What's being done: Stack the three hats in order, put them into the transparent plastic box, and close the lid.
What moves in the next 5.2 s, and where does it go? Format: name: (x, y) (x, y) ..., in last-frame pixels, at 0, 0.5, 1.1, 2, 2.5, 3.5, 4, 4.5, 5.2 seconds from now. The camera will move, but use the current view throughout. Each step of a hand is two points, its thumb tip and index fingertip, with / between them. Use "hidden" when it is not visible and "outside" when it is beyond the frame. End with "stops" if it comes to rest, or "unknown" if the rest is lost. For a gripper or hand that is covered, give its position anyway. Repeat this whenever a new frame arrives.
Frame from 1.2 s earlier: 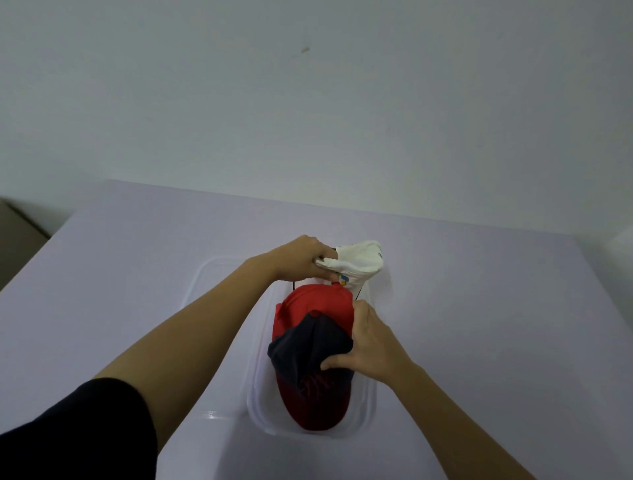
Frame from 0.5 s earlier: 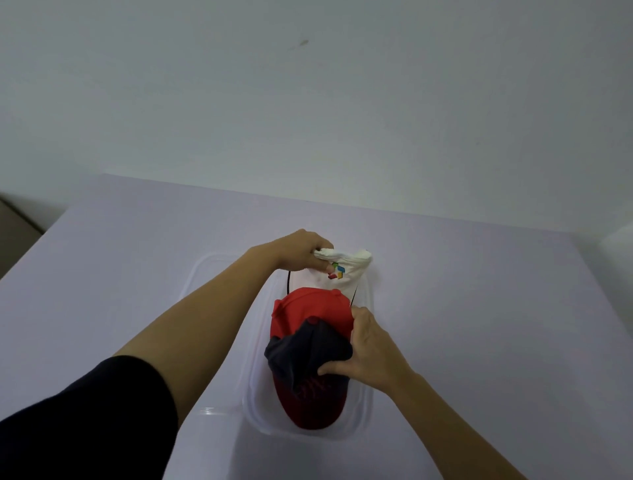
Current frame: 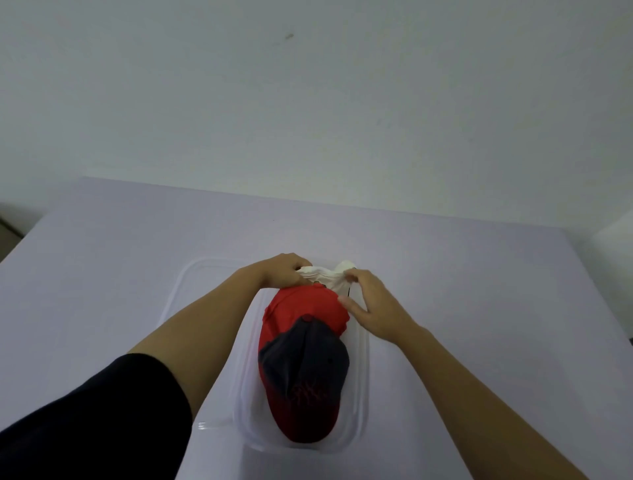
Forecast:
white cap: (326, 277) (318, 277) (312, 274) stops
transparent plastic lid: (198, 341) (198, 341) (198, 341) (198, 341) (202, 342) (183, 271) (294, 335) (309, 349) (306, 349)
left hand: (314, 282)/(306, 285) (303, 279)/(298, 275) (284, 278)/(290, 268) (287, 329)/(277, 329) (178, 334)/(157, 330) (142, 291)/(102, 262) (243, 350)/(220, 326) (265, 358)/(249, 331) (260, 353)/(250, 322)
right hand: (338, 301)/(345, 273) (340, 276)/(346, 275) (340, 296)/(343, 298) (318, 353)/(346, 350) (342, 376)/(362, 350) (352, 363)/(367, 347) (384, 341)/(367, 335) (348, 347)/(375, 324) (345, 344)/(371, 322)

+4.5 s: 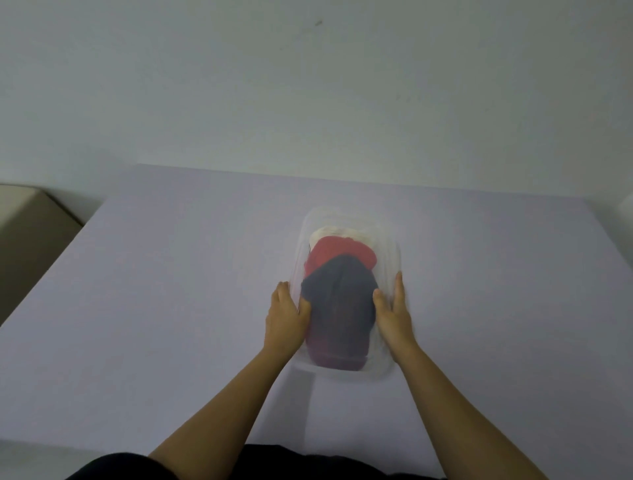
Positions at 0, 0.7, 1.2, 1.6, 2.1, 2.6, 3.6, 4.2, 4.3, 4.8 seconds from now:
white cap: (341, 233) (341, 233) (341, 233) (341, 233) (341, 233) (341, 233) (341, 233) (344, 232) (346, 230) (365, 177)
red cap: (340, 248) (340, 248) (340, 248) (340, 248) (340, 248) (340, 248) (340, 248) (342, 246) (344, 245) (365, 185)
navy cap with dark red brim: (338, 309) (338, 309) (338, 309) (338, 309) (338, 309) (338, 309) (338, 309) (340, 307) (342, 306) (366, 236)
transparent plastic lid: (343, 287) (340, 288) (341, 288) (340, 288) (340, 289) (337, 294) (341, 289) (341, 288) (344, 286) (367, 221)
transparent plastic box: (340, 304) (340, 304) (340, 304) (340, 304) (340, 304) (340, 304) (340, 304) (340, 300) (343, 298) (365, 235)
left hand: (306, 294)/(290, 277) (300, 293)/(291, 269) (304, 294)/(293, 272) (299, 286)/(291, 270) (298, 267)/(296, 271) (315, 267)/(315, 226) (295, 291)/(274, 283) (295, 300)/(290, 301) (305, 297)/(292, 296) (335, 231)/(322, 236)
right hand: (377, 287)/(400, 271) (374, 287)/(396, 271) (374, 287)/(395, 273) (373, 286)/(394, 270) (373, 285)/(395, 270) (372, 288)/(395, 272) (381, 302)/(399, 302) (374, 310)/(396, 307) (380, 305)/(399, 302) (398, 236)/(414, 240)

